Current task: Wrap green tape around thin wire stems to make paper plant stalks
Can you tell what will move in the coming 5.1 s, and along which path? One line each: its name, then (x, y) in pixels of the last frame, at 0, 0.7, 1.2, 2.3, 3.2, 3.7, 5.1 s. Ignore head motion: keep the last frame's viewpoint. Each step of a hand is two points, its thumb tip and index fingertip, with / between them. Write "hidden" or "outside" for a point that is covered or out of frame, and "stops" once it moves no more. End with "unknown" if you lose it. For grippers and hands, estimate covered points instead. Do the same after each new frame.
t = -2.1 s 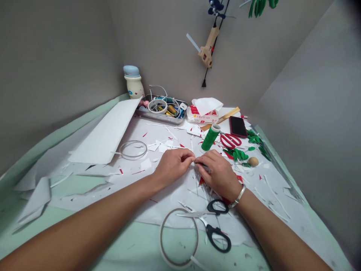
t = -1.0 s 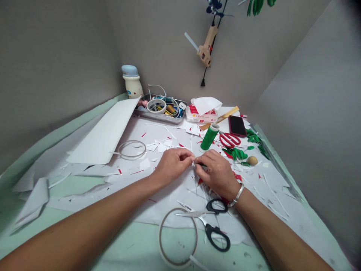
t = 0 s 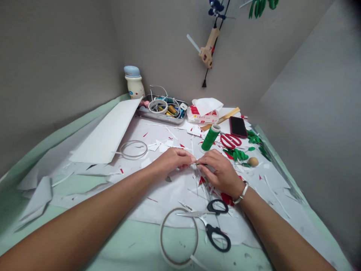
green wrapped wire leaf stem: (200, 164) (203, 158) (196, 161) (206, 157) (207, 158) (208, 156) (204, 162)
left hand: (195, 161)/(195, 164) (198, 161)/(199, 163) (194, 160)/(197, 163) (197, 162)/(201, 166) (193, 147)/(192, 152) (193, 157)/(194, 145) (197, 151)/(198, 150)
right hand: (200, 167)/(196, 166) (203, 159)/(200, 160) (200, 163)/(197, 164) (204, 158)/(201, 157) (207, 159)/(204, 160) (207, 156)/(203, 156) (200, 163)/(197, 164)

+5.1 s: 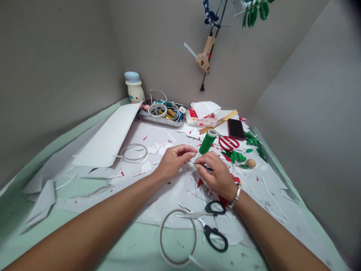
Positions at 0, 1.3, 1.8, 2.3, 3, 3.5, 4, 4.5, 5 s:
green wrapped wire leaf stem: (202, 165) (201, 156) (201, 158) (204, 153) (224, 159) (203, 153) (198, 156) (198, 158) (196, 160)
left hand: (196, 154)/(196, 153) (199, 160)/(200, 158) (202, 163)/(202, 159) (202, 165)/(204, 156) (196, 164)/(198, 164) (192, 157)/(195, 141) (196, 159)/(195, 160) (194, 160)/(196, 161) (192, 160)/(193, 163)
right hand: (198, 166)/(195, 166) (204, 158)/(202, 159) (203, 159)/(200, 160) (208, 155)/(206, 154) (225, 146)/(223, 144) (207, 157)/(203, 156) (201, 159)/(197, 157) (200, 161)/(197, 155) (199, 163)/(196, 156)

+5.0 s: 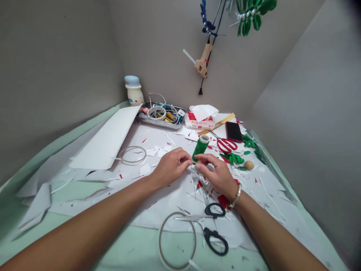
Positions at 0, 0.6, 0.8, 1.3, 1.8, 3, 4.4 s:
left hand: (191, 162)/(192, 164) (186, 157)/(186, 160) (186, 157)/(186, 160) (188, 157)/(187, 162) (187, 157)/(186, 159) (189, 158)/(190, 154) (191, 160)/(191, 163)
right hand: (199, 165)/(195, 158) (202, 165)/(199, 166) (202, 167)/(198, 167) (204, 163)/(200, 162) (204, 163)/(199, 163) (203, 164)/(199, 165) (200, 163)/(197, 162)

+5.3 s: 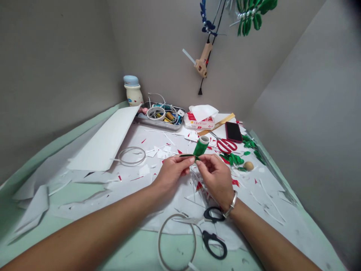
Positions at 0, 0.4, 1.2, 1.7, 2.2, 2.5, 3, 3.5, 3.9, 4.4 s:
green wrapped wire leaf stem: (190, 155) (189, 156) (192, 155) (196, 158) (196, 160) (197, 158) (198, 159) (202, 159) (202, 161) (200, 162)
left hand: (196, 159)/(196, 159) (196, 160)/(195, 161) (194, 162)/(194, 163) (188, 157)/(190, 158) (190, 161)/(192, 164) (193, 162)/(194, 165) stops
right hand: (200, 162)/(198, 160) (199, 164)/(197, 163) (199, 162)/(199, 160) (203, 161)/(201, 161) (203, 161)/(199, 162) (203, 160)/(201, 162) stops

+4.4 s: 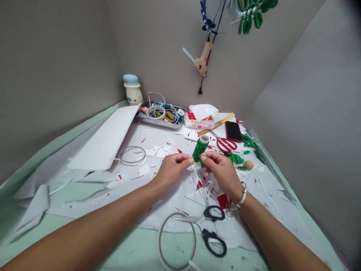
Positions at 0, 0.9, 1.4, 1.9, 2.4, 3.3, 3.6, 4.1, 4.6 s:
left hand: (194, 160)/(195, 162) (196, 160)/(198, 163) (197, 161)/(199, 162) (198, 161)/(200, 167) (197, 161)/(198, 165) (198, 164)/(199, 169) (198, 162)/(201, 161) (200, 166)/(201, 168) (195, 162)/(196, 164)
right hand: (202, 157)/(200, 159) (201, 156)/(200, 159) (202, 154)/(199, 158) (202, 155)/(199, 157) (202, 154)/(199, 156) (201, 155)/(200, 162) (206, 152)/(204, 158) (208, 150)/(205, 157) (210, 151)/(206, 153)

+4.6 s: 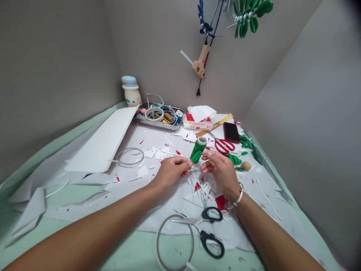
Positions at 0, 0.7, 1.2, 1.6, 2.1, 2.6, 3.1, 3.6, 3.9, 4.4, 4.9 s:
green wrapped wire leaf stem: (197, 157) (200, 161) (198, 159) (198, 161) (198, 161) (199, 160) (194, 154) (193, 156) (193, 165) (203, 177) (203, 174)
left hand: (193, 164)/(194, 166) (197, 168)/(197, 171) (194, 167)/(196, 170) (197, 167)/(197, 171) (196, 168)/(196, 170) (196, 169)/(196, 171) (191, 160)/(191, 161) (187, 161)/(188, 162) (188, 166)/(190, 169) (195, 175)/(200, 179) (194, 174)/(200, 177)
right hand: (208, 152)/(203, 155) (205, 153)/(204, 162) (205, 153)/(202, 160) (201, 156)/(201, 167) (202, 156)/(200, 166) (207, 152)/(201, 160) (196, 166)/(193, 169) (199, 167)/(197, 168) (200, 166)/(197, 167) (202, 163)/(199, 166) (203, 161)/(200, 164)

